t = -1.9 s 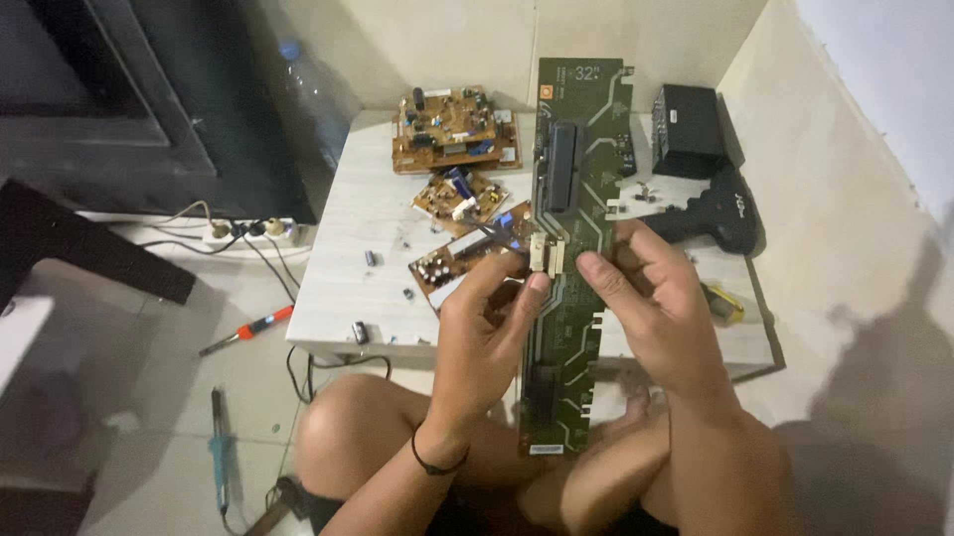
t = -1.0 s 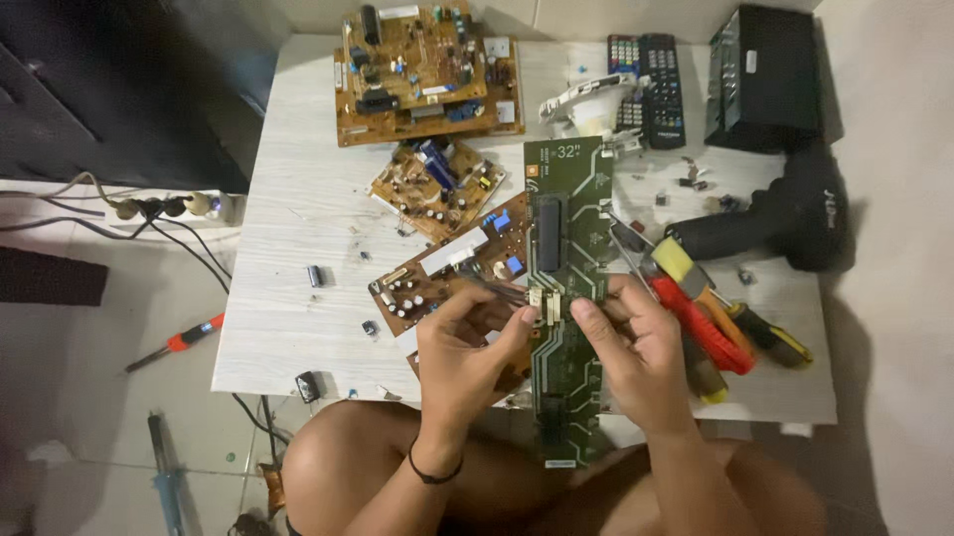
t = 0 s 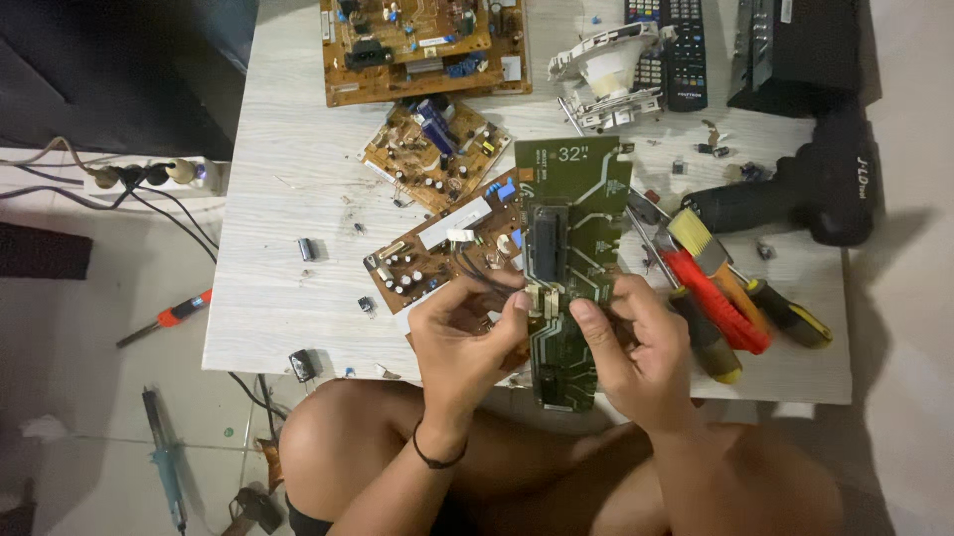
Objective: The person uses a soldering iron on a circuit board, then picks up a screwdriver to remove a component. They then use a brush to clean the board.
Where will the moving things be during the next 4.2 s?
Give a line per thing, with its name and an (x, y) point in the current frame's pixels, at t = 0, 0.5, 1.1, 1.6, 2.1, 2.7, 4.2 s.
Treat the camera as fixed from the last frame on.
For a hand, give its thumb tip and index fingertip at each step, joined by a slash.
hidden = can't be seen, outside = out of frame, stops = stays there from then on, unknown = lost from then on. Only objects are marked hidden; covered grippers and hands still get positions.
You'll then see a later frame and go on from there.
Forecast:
long green circuit board: (568, 286) (561, 288) (574, 294) (576, 302) (575, 303) stops
left hand: (527, 297)/(518, 294) (521, 303)/(515, 288) (531, 311)/(529, 285) (534, 317)/(532, 294) (531, 322)/(529, 299) (536, 315)/(530, 295) (503, 291)/(510, 307)
right hand: (581, 304)/(595, 319) (577, 305)/(579, 303) (594, 303)/(589, 309) (601, 310)/(590, 303) (594, 311)/(586, 304) (592, 301)/(578, 286) (596, 287)/(586, 256)

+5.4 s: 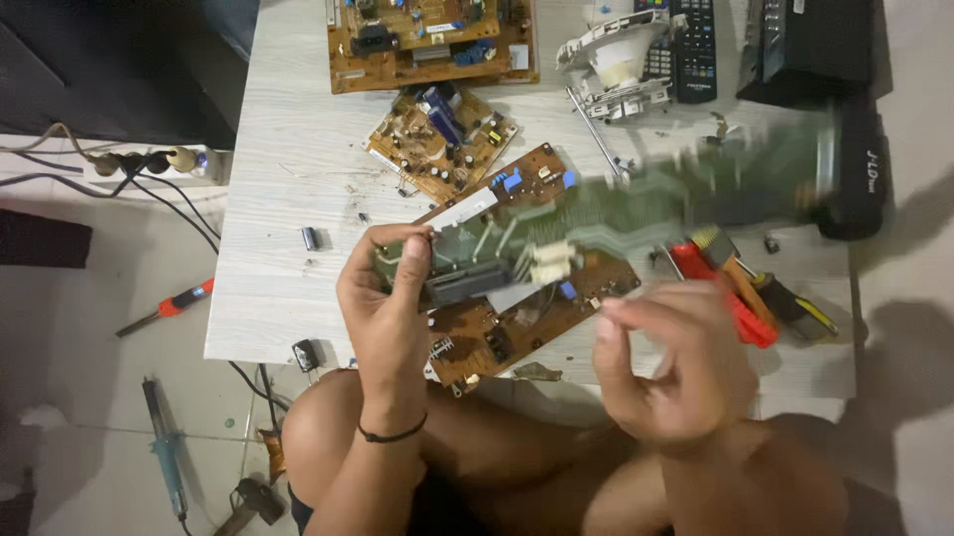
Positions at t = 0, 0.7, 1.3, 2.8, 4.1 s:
long green circuit board: (596, 220) (550, 199) (539, 198) (532, 220) (528, 220)
left hand: (417, 239)/(425, 242) (529, 316)/(528, 246) (548, 315)/(538, 263) (531, 304)/(526, 284) (534, 302)/(524, 291)
right hand: (615, 319)/(615, 306) (590, 270)/(596, 251) (588, 292)/(593, 263) (588, 313)/(583, 273) (584, 301)/(582, 286)

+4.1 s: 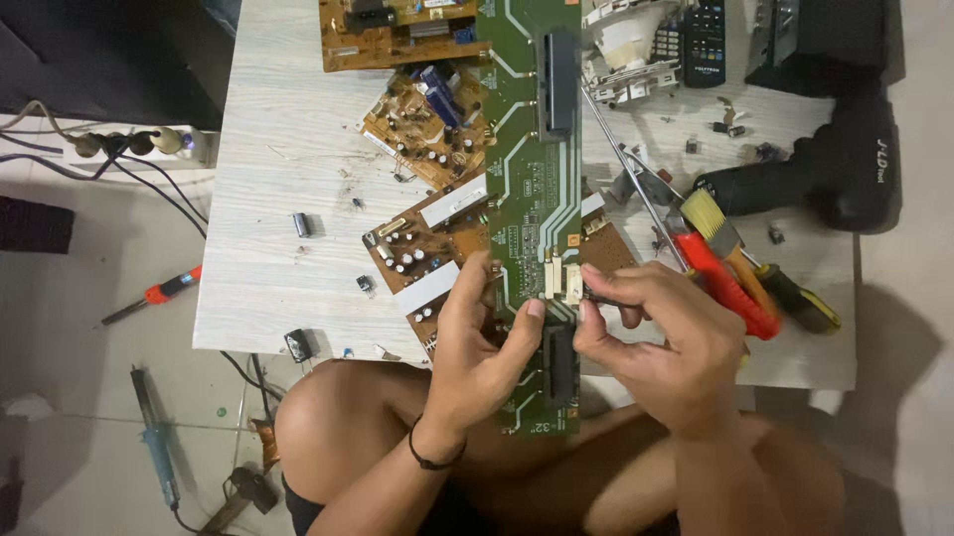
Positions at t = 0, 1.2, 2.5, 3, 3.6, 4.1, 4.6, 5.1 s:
long green circuit board: (534, 208) (421, 176) (419, 177) (425, 181) (408, 174) (406, 173) (407, 174) (424, 177)
brush with orange handle: (730, 247) (725, 236) (803, 221) (759, 234) (761, 233) (769, 234) stops
long screwdriver with black and yellow striped handle: (751, 261) (751, 261) (751, 261) (751, 261) (733, 257) (733, 269) (716, 287) (689, 287)
left hand: (539, 295)/(528, 283) (442, 241)/(374, 203) (443, 253)/(383, 224) (448, 254)/(391, 223) (437, 241)/(378, 214) (434, 238)/(374, 216) (434, 233)/(408, 198) (448, 236)/(389, 216)
right hand: (590, 294)/(589, 279) (679, 275)/(689, 255) (810, 236)/(811, 212) (749, 250)/(761, 248) (758, 277)/(749, 258) (759, 290)/(751, 278) (733, 300)/(720, 295) (698, 298)/(679, 306)

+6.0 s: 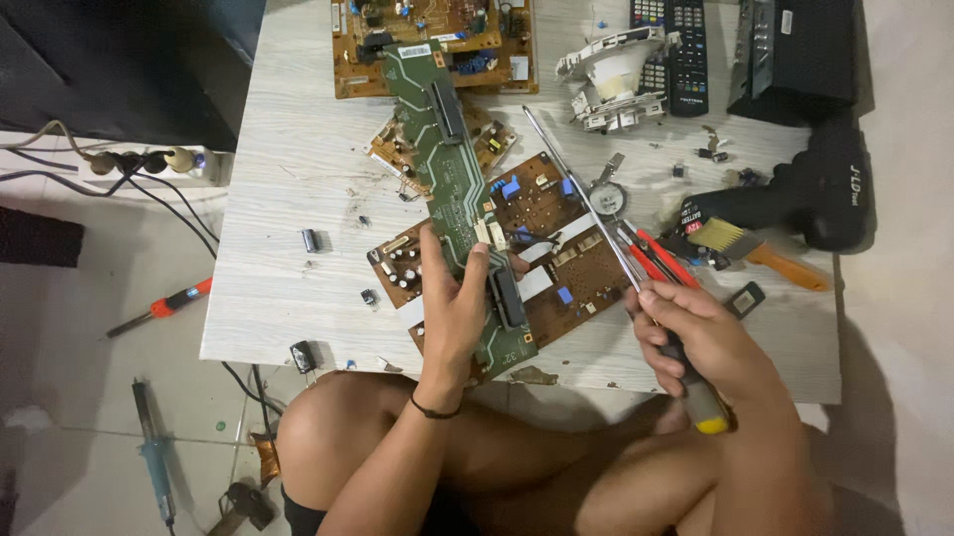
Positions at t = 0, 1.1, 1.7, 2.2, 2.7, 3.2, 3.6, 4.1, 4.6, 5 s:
long green circuit board: (461, 208) (445, 189) (414, 177) (429, 180) (405, 182) (392, 181) (433, 181) (436, 178) (419, 179) (434, 178)
long screwdriver with grey handle and yellow end: (641, 295) (598, 338) (593, 332) (594, 327) (563, 337) (539, 346) (577, 343) (572, 347) stops
left hand: (481, 246)/(421, 226) (467, 250)/(412, 224) (445, 243)/(388, 220) (441, 247)/(396, 213) (428, 246)/(380, 228) (419, 246)/(370, 235) (434, 241)/(392, 211) (444, 249)/(396, 212) (431, 245)/(396, 209) (444, 241)/(438, 233)
right hand: (644, 298)/(619, 302) (623, 378)/(596, 327) (622, 375)/(595, 327) (626, 366)/(601, 320) (589, 388)/(565, 340) (557, 400)/(549, 353) (601, 388)/(581, 342) (597, 395)/(580, 346) (585, 398)/(570, 348) (587, 396)/(576, 348)

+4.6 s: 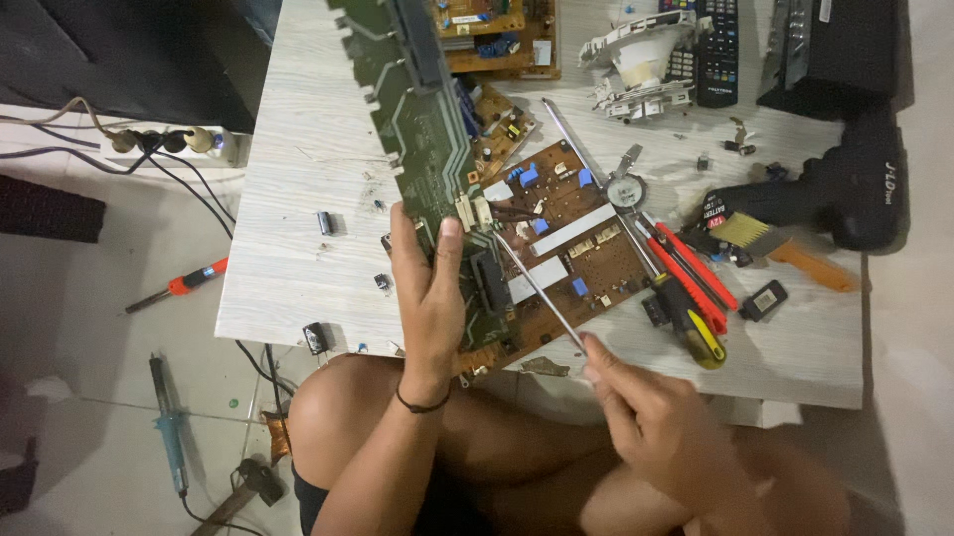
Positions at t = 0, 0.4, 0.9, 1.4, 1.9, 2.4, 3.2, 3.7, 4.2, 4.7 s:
long green circuit board: (437, 161) (452, 160) (462, 159) (464, 160) (461, 160) (463, 162) (454, 156) (448, 158) (436, 158) (432, 163)
left hand: (447, 229)/(412, 192) (460, 225)/(455, 217) (474, 228)/(467, 231) (474, 231)/(470, 234) (472, 231)/(468, 242) (474, 228)/(467, 231) (467, 226)/(456, 207) (466, 229)/(460, 231) (459, 226)/(454, 212) (454, 234)/(403, 213)
right hand: (598, 391)/(583, 339) (600, 389)/(590, 340) (600, 390)/(588, 343) (607, 390)/(590, 344) (597, 392)/(586, 346) (589, 393)/(582, 349) (600, 382)/(583, 329) (578, 393)/(568, 350) (577, 385)/(571, 341) (599, 379)/(576, 329)

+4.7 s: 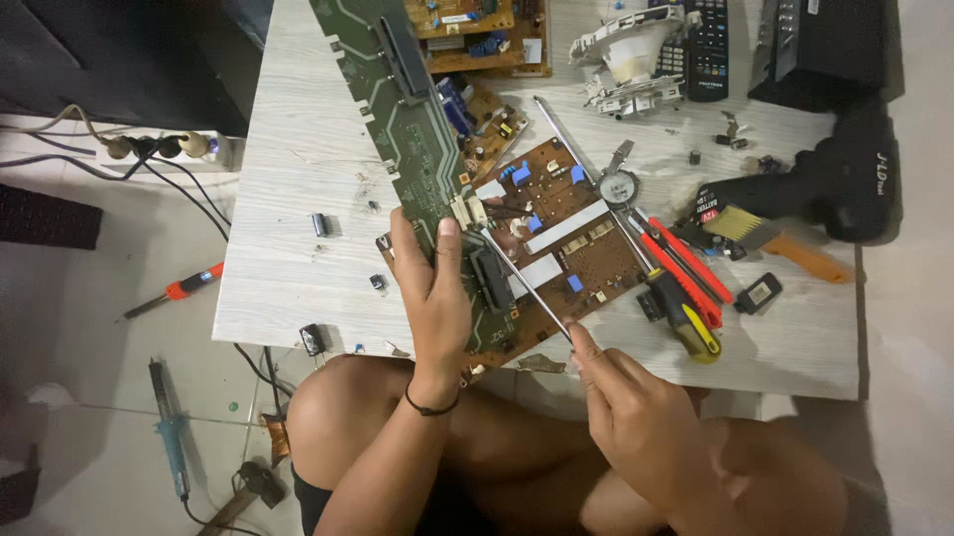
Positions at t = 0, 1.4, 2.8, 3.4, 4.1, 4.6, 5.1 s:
long green circuit board: (422, 164) (415, 164) (399, 165) (431, 172) (435, 174) (460, 178) (487, 198)
long screwdriver with grey handle and yellow end: (563, 329) (545, 334) (537, 337) (588, 335) (586, 333) (722, 258) (703, 219)
left hand: (445, 234)/(395, 214) (449, 229)/(448, 241) (434, 236)/(382, 217) (441, 225)/(397, 212) (445, 216)/(445, 194) (461, 225)/(449, 197) (477, 240)/(492, 206)
right hand: (592, 375)/(568, 326) (568, 384)/(554, 334) (547, 378)/(543, 340) (604, 373)/(595, 333) (603, 369)/(591, 327) (724, 294)/(721, 254) (720, 245)/(711, 242)

